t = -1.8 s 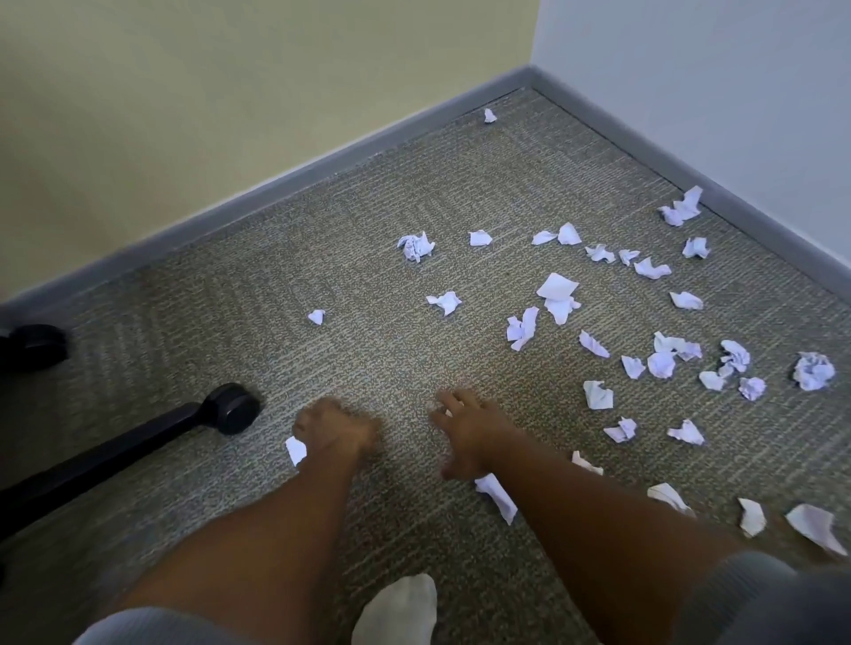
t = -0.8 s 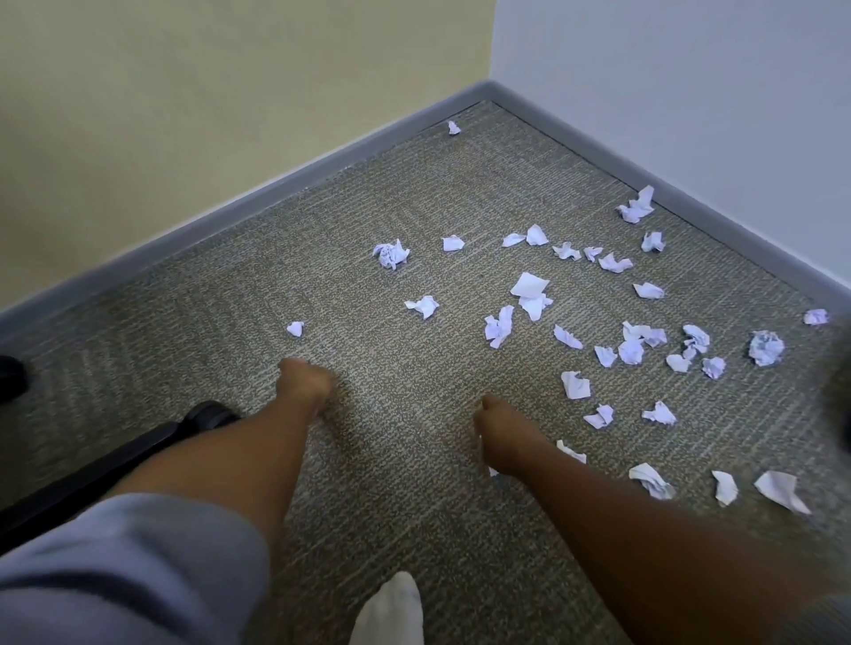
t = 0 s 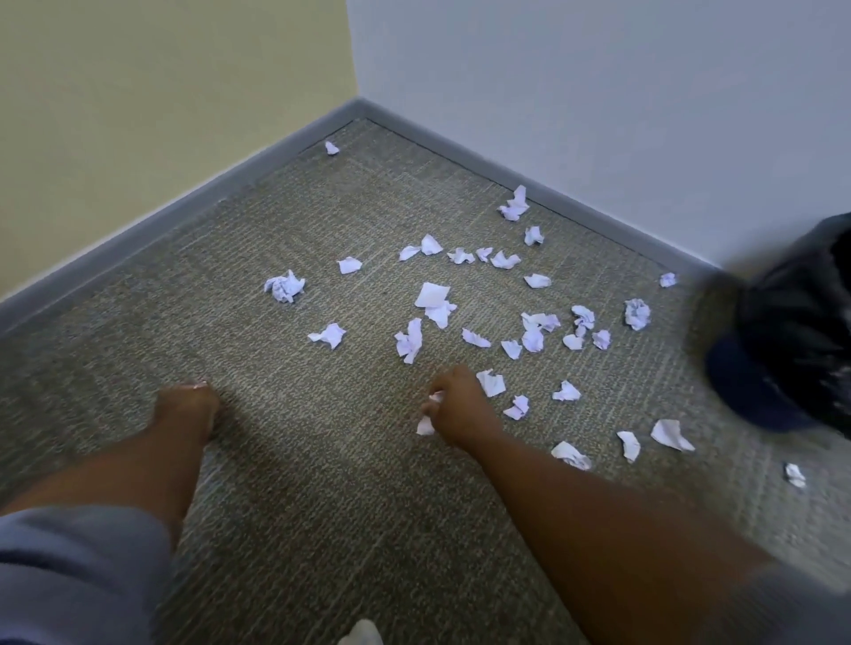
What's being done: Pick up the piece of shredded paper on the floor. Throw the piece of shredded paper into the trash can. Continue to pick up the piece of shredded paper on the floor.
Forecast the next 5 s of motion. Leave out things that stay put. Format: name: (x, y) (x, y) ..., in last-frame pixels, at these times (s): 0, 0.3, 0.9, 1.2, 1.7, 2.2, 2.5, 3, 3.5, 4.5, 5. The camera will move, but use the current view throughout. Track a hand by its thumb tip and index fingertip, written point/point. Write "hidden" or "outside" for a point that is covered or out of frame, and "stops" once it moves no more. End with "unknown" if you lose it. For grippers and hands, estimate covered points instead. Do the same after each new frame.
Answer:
flat white paper scrap: hidden hidden (566, 262) (807, 254) outside hidden hidden hidden hidden hidden hidden
long crumpled paper scrap: (428, 420) (479, 394) (698, 309) outside outside hidden hidden hidden hidden hidden hidden
triangular paper scrap: (670, 434) (670, 434) (670, 434) (670, 434) (670, 434) (670, 434) (670, 434) (670, 434) (670, 434) (642, 428) (623, 417)
tiny crumpled paper scrap: (795, 475) (795, 475) (795, 475) (795, 475) (795, 475) (795, 475) (795, 475) (795, 475) (795, 475) (711, 499) (667, 512)
left hand: (208, 401)/(201, 402) (301, 367)/(285, 352) (552, 259)/(533, 260) (741, 259)/(761, 276) outside outside outside (744, 356)/(753, 356) (689, 461)/(702, 426) (646, 452)/(650, 442) (631, 438)/(630, 430)
right hand: (426, 402)/(433, 392) (474, 378)/(482, 366) (648, 303)/(653, 300) (798, 269)/(794, 275) outside outside outside/(842, 284) (759, 380)/(754, 380) (744, 429)/(759, 428) (740, 469)/(750, 472) (667, 501)/(656, 491)

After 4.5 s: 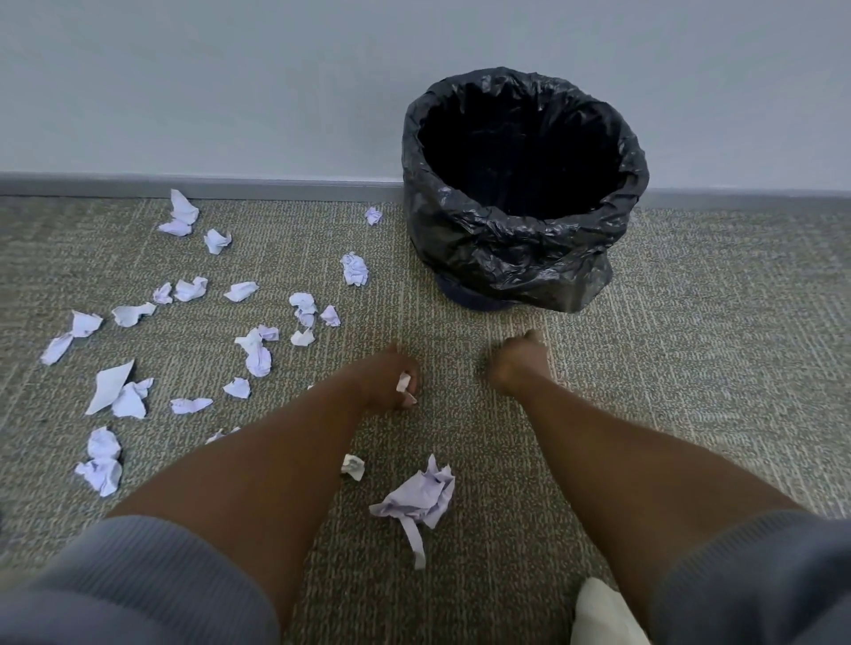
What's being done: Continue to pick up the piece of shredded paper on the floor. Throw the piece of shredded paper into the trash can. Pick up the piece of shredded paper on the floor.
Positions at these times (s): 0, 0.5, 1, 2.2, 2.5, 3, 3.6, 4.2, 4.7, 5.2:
triangular paper scrap: (404, 383) (375, 390) (348, 393) (349, 188) (451, 142) hidden hidden hidden hidden hidden
tiny crumpled paper scrap: (485, 411) (453, 451) hidden hidden hidden hidden hidden hidden hidden hidden
large crumpled paper with tail: (418, 496) (418, 496) (418, 500) (422, 127) (513, 128) (518, 188) hidden hidden hidden hidden
curled paper scrap: (352, 465) (352, 465) (352, 465) (352, 465) (352, 465) (352, 465) (352, 465) (352, 465) (352, 465) (330, 452)
small crumpled paper scrap: (253, 463) (253, 463) (253, 463) (253, 463) (253, 463) (253, 463) (253, 463) (253, 463) (253, 463) (249, 505)
left hand: (413, 406)/(412, 395) (388, 407)/(384, 399) (365, 410)/(358, 399) (344, 177)/(356, 177) (452, 121)/(455, 123) (493, 99)/(488, 130) (347, 139)/(363, 122) (286, 333)/(298, 321) (282, 478)/(295, 414) (253, 553)/(282, 461)
right hand: (494, 365)/(507, 358) (443, 445)/(439, 436) (420, 495)/(426, 474) (430, 147)/(436, 161) (510, 144)/(511, 144) (567, 160)/(552, 136) (397, 174)/(389, 169) (312, 346)/(310, 357) (324, 494)/(281, 401) (335, 456)/(307, 412)

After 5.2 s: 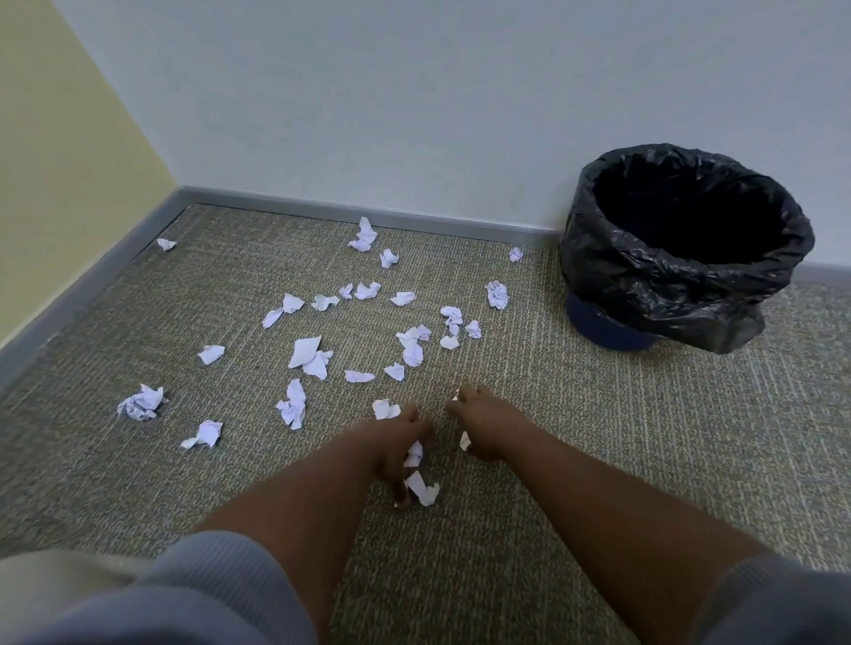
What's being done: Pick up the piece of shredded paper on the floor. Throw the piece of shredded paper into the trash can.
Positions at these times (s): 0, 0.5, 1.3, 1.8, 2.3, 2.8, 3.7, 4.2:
twisted paper scrap: (422, 488) (422, 488) (422, 488) (430, 471) (429, 462) (443, 359) (676, 184) hidden
squarish creased paper scrap: (386, 410) (386, 410) (388, 415) (390, 417) (392, 413) (409, 344) (645, 158) hidden
small crumpled paper scrap: (414, 455) (414, 473) hidden hidden hidden hidden hidden hidden
left hand: (400, 502)/(425, 436) (410, 484)/(422, 475) (392, 438)/(378, 398) (386, 429)/(378, 423) (390, 424)/(383, 420) (414, 352)/(408, 351) (650, 183)/(655, 184) (666, 206)/(679, 202)
right hand: (471, 442)/(450, 401) (470, 430)/(446, 394) (469, 419)/(461, 408) (418, 486)/(413, 446) (429, 469)/(419, 461) (440, 345)/(442, 334) (670, 185)/(692, 167) (699, 211)/(709, 199)

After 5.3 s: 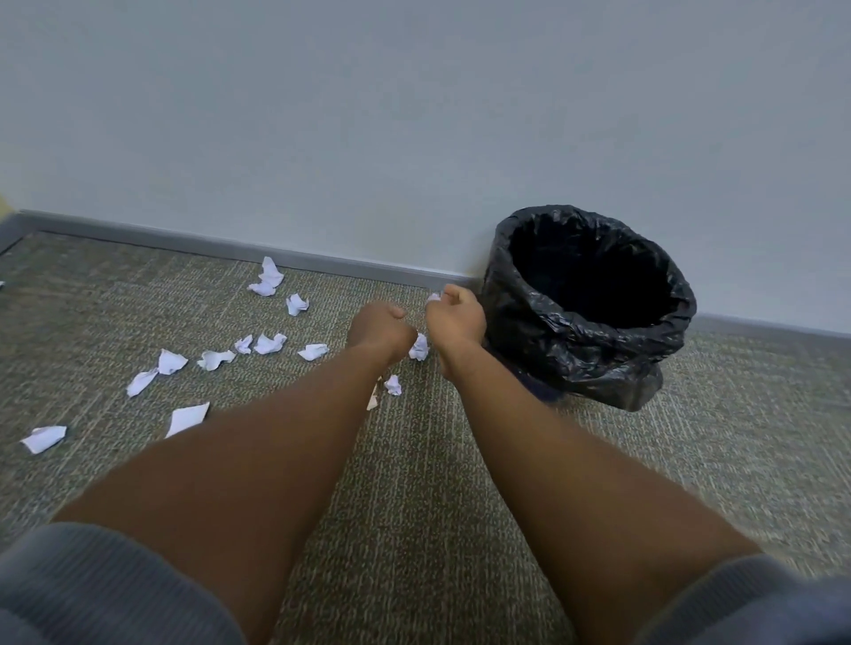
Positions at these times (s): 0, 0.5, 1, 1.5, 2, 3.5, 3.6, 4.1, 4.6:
bunch of small paper scraps: (387, 388) (387, 388) (387, 388) (376, 373) (350, 347) hidden hidden hidden hidden
left hand: (407, 332)/(405, 316) (406, 372)/(386, 348) (408, 384)/(390, 360) (383, 378)/(375, 377) (360, 339)/(362, 357) (538, 187)/(527, 200) (507, 194)/(519, 202) (332, 232)/(346, 229) (187, 347)/(198, 352)
right hand: (436, 305)/(447, 286) (409, 316)/(431, 300) (401, 313)/(430, 288) (402, 333)/(411, 328) (406, 336)/(400, 333) (620, 220)/(592, 224) (582, 221)/(570, 219) (369, 260)/(360, 253) (225, 379)/(230, 376)

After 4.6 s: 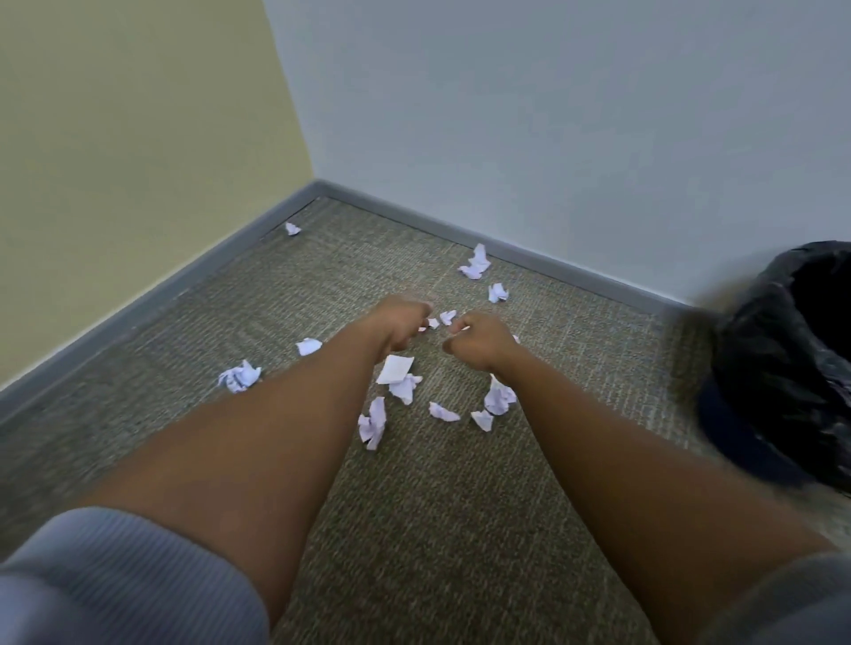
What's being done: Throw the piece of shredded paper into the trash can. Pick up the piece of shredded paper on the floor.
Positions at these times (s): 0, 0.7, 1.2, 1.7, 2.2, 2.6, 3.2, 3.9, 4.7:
crumpled paper ball: (239, 376) (239, 376) (239, 376) (238, 366) (254, 371) (315, 347) (471, 263) (802, 253) hidden
long crumpled paper scrap: (372, 423) (372, 423) (364, 429) (360, 427) (364, 432) (390, 372) (536, 296) outside hidden
left hand: (430, 309)/(435, 315) (307, 434)/(291, 405) (292, 430)/(290, 424) (250, 388)/(214, 361) (262, 372)/(248, 377) (318, 348)/(315, 347) (473, 267)/(470, 260) (821, 251)/(809, 246) (754, 256)/(800, 243)
right hand: (450, 344)/(450, 342) (373, 424)/(369, 391) (365, 443)/(352, 415) (368, 439)/(351, 412) (362, 439)/(365, 428) (384, 383)/(392, 391) (527, 301)/(530, 299) outside/(850, 261) (823, 268)/(816, 262)

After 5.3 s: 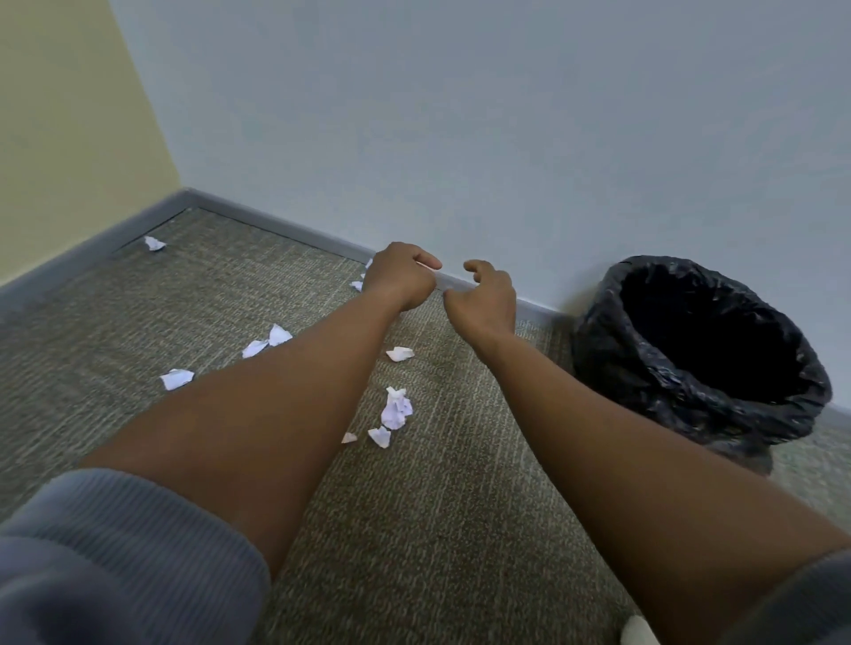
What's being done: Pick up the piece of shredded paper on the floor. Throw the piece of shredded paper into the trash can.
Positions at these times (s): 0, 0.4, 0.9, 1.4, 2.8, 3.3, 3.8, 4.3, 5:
flat paper piece with crumpled end: (286, 397) (286, 397) (286, 397) (305, 404) (402, 323) (557, 261) (723, 292) hidden hidden
crumpled paper clump: (396, 408) (396, 408) (376, 416) (356, 425) (438, 323) (580, 270) (715, 303) hidden hidden
narrow paper scrap: (348, 438) (348, 438) (348, 438) (348, 438) (394, 308) hidden hidden hidden hidden
left hand: (424, 279)/(443, 268) (354, 318)/(364, 311) (322, 411)/(304, 372) (306, 419)/(301, 401) (403, 327)/(390, 332) (554, 271)/(536, 286) (703, 306)/(698, 305) (587, 271)/(612, 240) (362, 240)/(357, 199)
right hand: (452, 289)/(467, 262) (365, 339)/(379, 311) (348, 438)/(369, 381) (355, 427)/(361, 412) (439, 333)/(439, 324) (565, 273)/(580, 270) (708, 304)/(717, 305) (616, 268)/(615, 259) (376, 231)/(388, 204)

